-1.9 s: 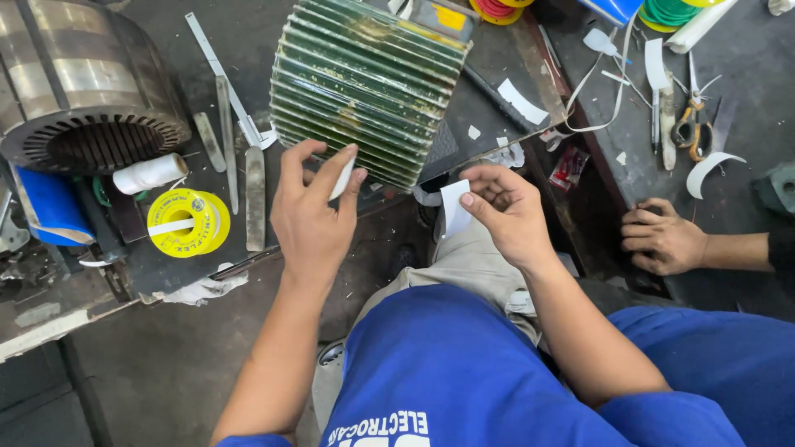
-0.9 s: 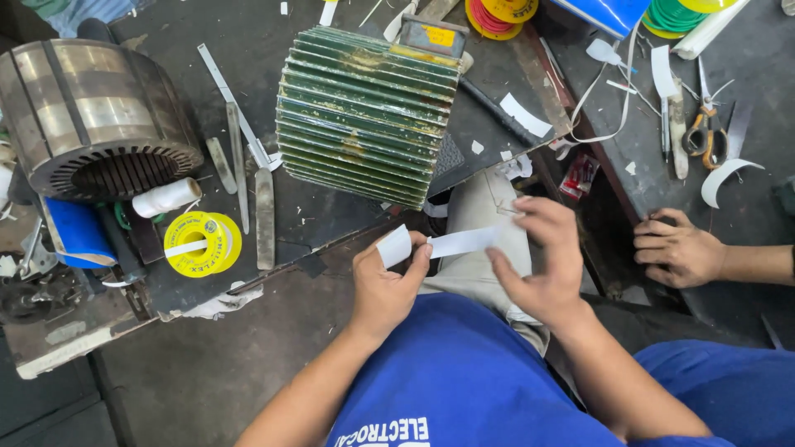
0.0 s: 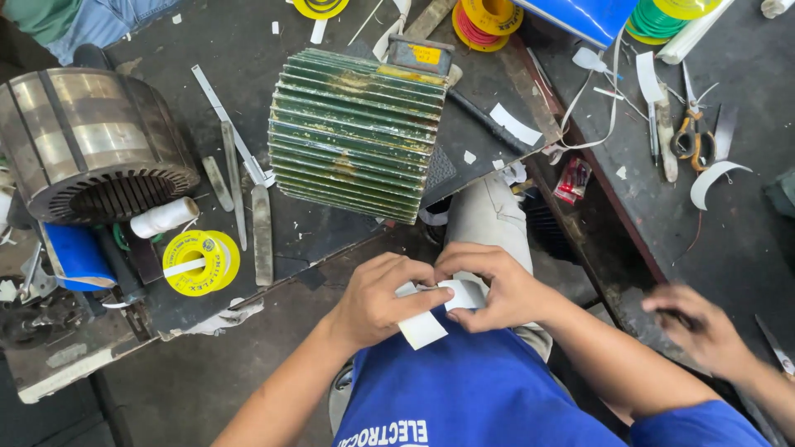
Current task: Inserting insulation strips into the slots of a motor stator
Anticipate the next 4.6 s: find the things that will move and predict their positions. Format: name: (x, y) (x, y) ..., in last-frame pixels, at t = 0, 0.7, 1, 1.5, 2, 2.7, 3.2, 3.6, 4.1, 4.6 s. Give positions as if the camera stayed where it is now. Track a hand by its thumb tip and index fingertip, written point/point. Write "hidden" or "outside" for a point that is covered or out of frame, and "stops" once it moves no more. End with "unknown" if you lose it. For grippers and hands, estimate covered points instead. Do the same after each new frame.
bunch of white insulation strips: (419, 323) (427, 317) (364, 281) (329, 172) (305, 165) (305, 164) (303, 160) (299, 162) stops
white insulation strip: (461, 294) (458, 283) (489, 223) (454, 167) hidden hidden hidden hidden (417, 172) hidden
left hand: (442, 297)/(449, 292) (441, 281)/(427, 290) (395, 240)/(395, 226) (334, 141)/(339, 120) (310, 129)/(326, 118) (307, 128)/(323, 117) (306, 126)/(324, 115) (306, 125)/(324, 113) (301, 127)/(322, 116) (298, 126)/(320, 115)
right hand: (441, 315)/(432, 284) (441, 289)/(437, 279) (467, 223)/(466, 215) (434, 160)/(435, 156) (399, 173)/(399, 162) (404, 178)/(400, 162) (424, 188)/(429, 189) (410, 181)/(416, 179) (420, 182)/(428, 178) (397, 160)/(401, 161)

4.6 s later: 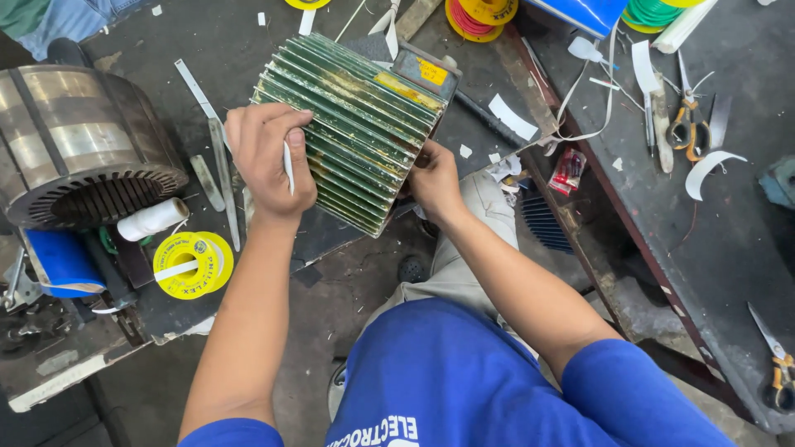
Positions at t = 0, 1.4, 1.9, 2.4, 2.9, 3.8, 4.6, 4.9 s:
bunch of white insulation strips: (288, 166) (280, 170) (278, 170) (283, 170) (295, 219) (426, 237) stops
white insulation strip: (513, 118) (513, 118) (513, 118) (513, 118) (513, 118) (472, 271) (465, 261) (475, 244)
left hand: (290, 128)/(313, 116) (286, 130)/(309, 116) (286, 128)/(310, 117) (294, 131)/(312, 116) (304, 175)/(316, 157) (460, 234)/(450, 237) (468, 243)/(456, 258) (455, 233)/(443, 249)
right hand: (393, 157)/(397, 159) (404, 174)/(403, 178) (398, 175)/(405, 172) (398, 172)/(398, 161) (538, 147)/(526, 131) (477, 241)/(477, 201) (469, 230)/(469, 214) (479, 213)/(480, 204)

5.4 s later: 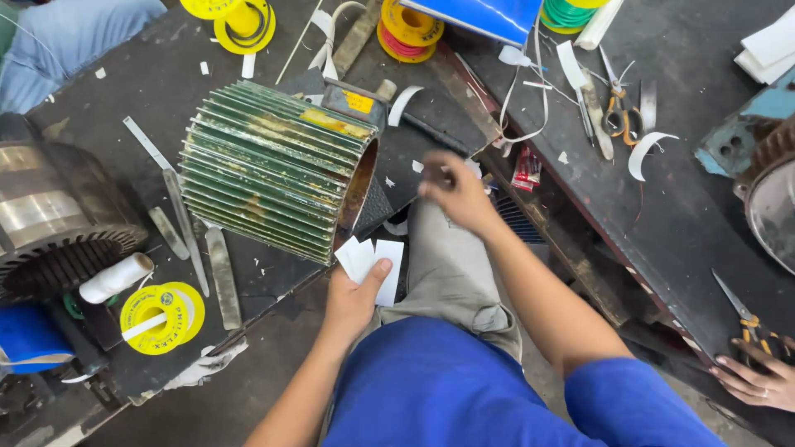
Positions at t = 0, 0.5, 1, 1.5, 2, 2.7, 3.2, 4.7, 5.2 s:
bunch of white insulation strips: (369, 262) (391, 251) (393, 270) (358, 279) (368, 290) (360, 286) (367, 275) (388, 325) (312, 324)
white insulation strip: hidden (418, 257) (412, 254) (410, 267) (403, 290) (394, 295) (408, 295) (426, 304) (411, 228)
left hand: (390, 259)/(381, 256) (422, 253)/(416, 232) (410, 254)/(406, 258) (377, 276)/(377, 276) (398, 288)/(397, 271) (388, 288)/(385, 289) (398, 279)/(394, 277) (403, 305)/(417, 305) (337, 285)/(344, 267)
right hand: (418, 187)/(424, 157) (427, 243)/(423, 236) (417, 248)/(415, 252) (438, 263)/(432, 259) (412, 290)/(409, 277) (396, 284)/(396, 279) (408, 280)/(412, 275) (408, 319)/(398, 295) (390, 227)/(390, 216)

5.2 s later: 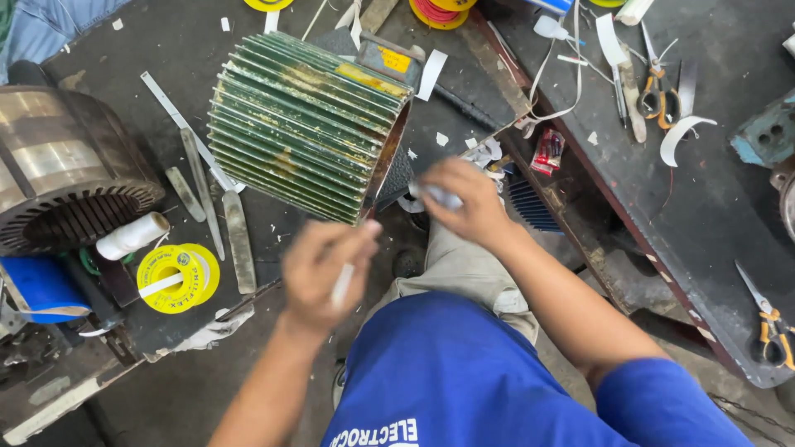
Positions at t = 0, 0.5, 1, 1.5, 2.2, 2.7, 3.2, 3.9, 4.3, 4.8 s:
bunch of white insulation strips: (342, 283) (299, 148) (298, 147) (291, 153) (306, 148) (311, 144) (311, 142) (300, 148) stops
white insulation strip: (440, 196) hidden hidden hidden (391, 149) (390, 145) hidden hidden hidden hidden
left hand: (367, 246)/(377, 228) (313, 108)/(324, 93) (307, 106)/(321, 93) (305, 108)/(315, 96) (314, 108)/(326, 97) (321, 106)/(331, 95) (319, 104)/(334, 94) (313, 107)/(324, 100) stops
right hand: (418, 195)/(419, 183) (374, 151)/(367, 141) (376, 163)/(376, 148) (367, 158)/(376, 163) (398, 155)/(403, 134) (400, 151)/(404, 146) (382, 141)/(378, 133) (373, 159)/(381, 159) (368, 160)/(371, 150) (377, 157)/(375, 146)

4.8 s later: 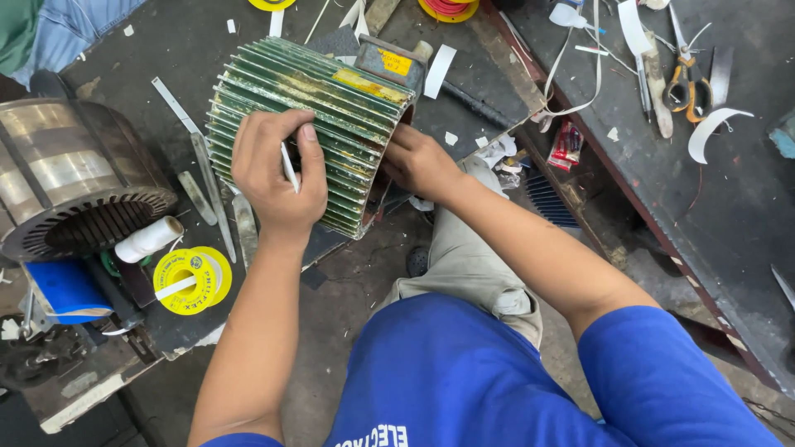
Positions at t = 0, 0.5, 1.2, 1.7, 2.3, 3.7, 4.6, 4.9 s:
green finned motor stator housing: (309, 135) (309, 136) (307, 135) (309, 135) (309, 137) (321, 105) (285, 136) (290, 145)
bunch of white insulation strips: (289, 166) (288, 168) (286, 169) (271, 171) (279, 168) (297, 181) (280, 271) (334, 263)
left hand: (302, 124)/(313, 113) (298, 125)/(312, 116) (299, 126)/(312, 114) (279, 127)/(290, 113) (288, 125)/(298, 113) (320, 177)/(317, 158) (287, 268)/(311, 240) (356, 261)/(363, 254)
right hand: (381, 161)/(379, 151) (379, 159)/(383, 157) (380, 165)/(385, 157) (381, 167)/(387, 158) (384, 161)/(384, 151) outside (400, 202)/(414, 178) (418, 150)/(432, 154)

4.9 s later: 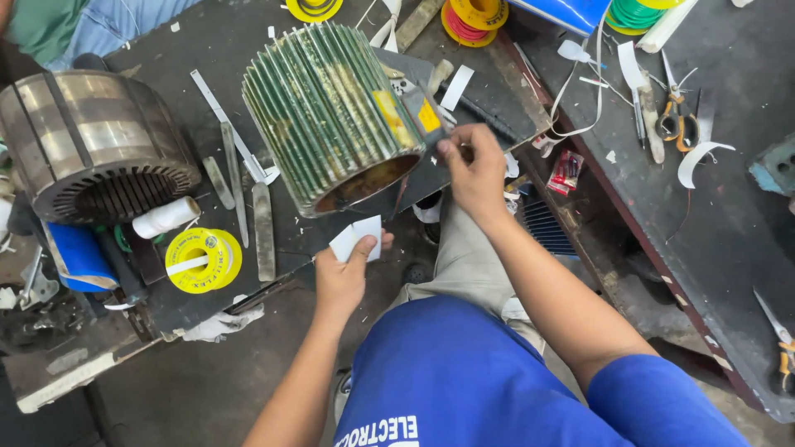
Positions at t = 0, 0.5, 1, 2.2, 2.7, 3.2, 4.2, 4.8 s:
green finned motor stator housing: (333, 119) (349, 120) stops
bunch of white insulation strips: (355, 238) (268, 169) (287, 126) (423, 258) (435, 271) (411, 247) (445, 237) (441, 237)
white insulation strip: hidden hidden hidden (456, 247) (461, 257) (469, 235) (486, 247) (490, 238)
left hand: (376, 237)/(383, 233) (288, 166)/(278, 138) (300, 122)/(286, 99) (458, 242)/(461, 226) (459, 249)/(457, 253) (437, 241)/(433, 244) (480, 238)/(478, 239) (467, 231)/(476, 223)
right hand: (442, 141)/(454, 146) (412, 144)/(414, 143) (401, 143)/(402, 139) (461, 248)/(465, 230) (463, 251)/(461, 249) (498, 222)/(489, 215) (482, 236)/(485, 238) (476, 243)/(481, 221)

